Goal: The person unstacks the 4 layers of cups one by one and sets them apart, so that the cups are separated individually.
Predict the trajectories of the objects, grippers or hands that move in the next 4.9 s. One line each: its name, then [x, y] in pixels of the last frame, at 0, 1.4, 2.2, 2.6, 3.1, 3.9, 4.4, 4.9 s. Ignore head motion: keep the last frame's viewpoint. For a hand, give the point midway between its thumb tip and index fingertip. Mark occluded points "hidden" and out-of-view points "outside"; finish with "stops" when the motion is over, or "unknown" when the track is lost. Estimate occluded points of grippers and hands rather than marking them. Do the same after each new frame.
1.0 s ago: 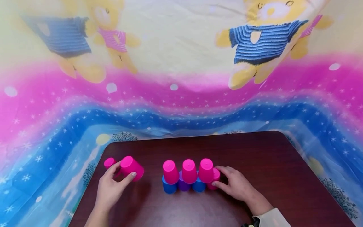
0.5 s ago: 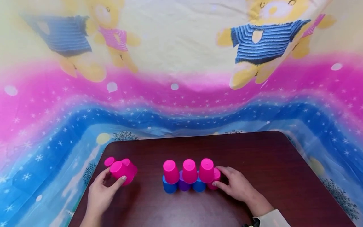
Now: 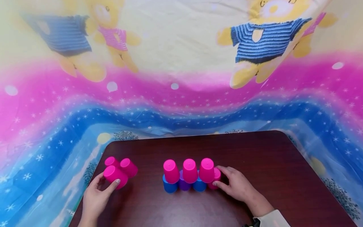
pink plastic cup: [116, 177] [103, 179] [103, 175] stops
left hand: [114, 175] [100, 177] [100, 174] [99, 172] [98, 165] [126, 157] [151, 161] [166, 165]

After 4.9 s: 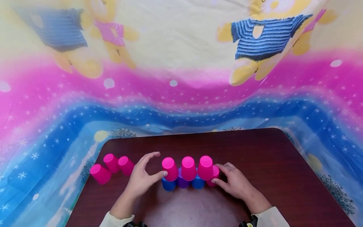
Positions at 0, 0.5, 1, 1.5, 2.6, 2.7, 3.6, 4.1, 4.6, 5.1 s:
pink plastic cup: [170, 170] [170, 169] [170, 168] [166, 168] [152, 168] [151, 168] [132, 173] [125, 175] [118, 177] [111, 180]
left hand: [164, 163] [171, 165] [171, 166] [168, 165] [152, 164] [150, 165] [130, 169] [123, 171] [116, 174] [109, 176]

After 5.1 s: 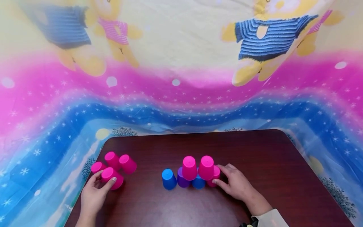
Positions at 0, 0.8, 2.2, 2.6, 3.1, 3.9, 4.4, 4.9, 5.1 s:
pink plastic cup: [112, 178] [104, 180] [98, 180] stops
left hand: [110, 174] [100, 176] [93, 177] [91, 174] [93, 167] [129, 160] [147, 161] [162, 164] [165, 164]

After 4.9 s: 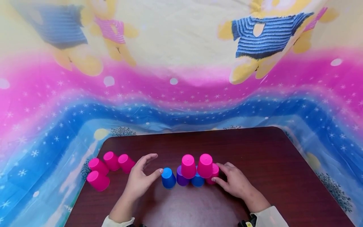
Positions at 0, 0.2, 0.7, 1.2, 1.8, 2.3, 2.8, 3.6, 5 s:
pink plastic cup: [188, 166] [188, 166] [188, 166] [188, 166] [188, 166] [188, 166] [185, 165] [172, 160] [146, 162]
left hand: [161, 163] [164, 163] [173, 164] [183, 165] [190, 166] [190, 165] [185, 164] [171, 160] [144, 161]

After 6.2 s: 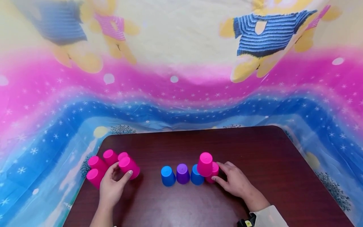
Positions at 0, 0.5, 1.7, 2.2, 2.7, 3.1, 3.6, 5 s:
pink plastic cup: [129, 168] [125, 171] [115, 173] stops
left hand: [127, 167] [122, 170] [112, 173] [112, 173] [113, 174] [110, 172] [105, 167] [161, 161]

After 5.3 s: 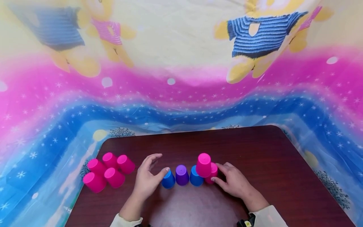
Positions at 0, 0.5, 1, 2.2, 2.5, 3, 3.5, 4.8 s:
pink plastic cup: [204, 165] [204, 165] [204, 165] [204, 165] [201, 164] [191, 164] [172, 162] [143, 165]
left hand: [167, 162] [181, 164] [193, 165] [207, 164] [205, 164] [194, 163] [174, 161] [143, 164]

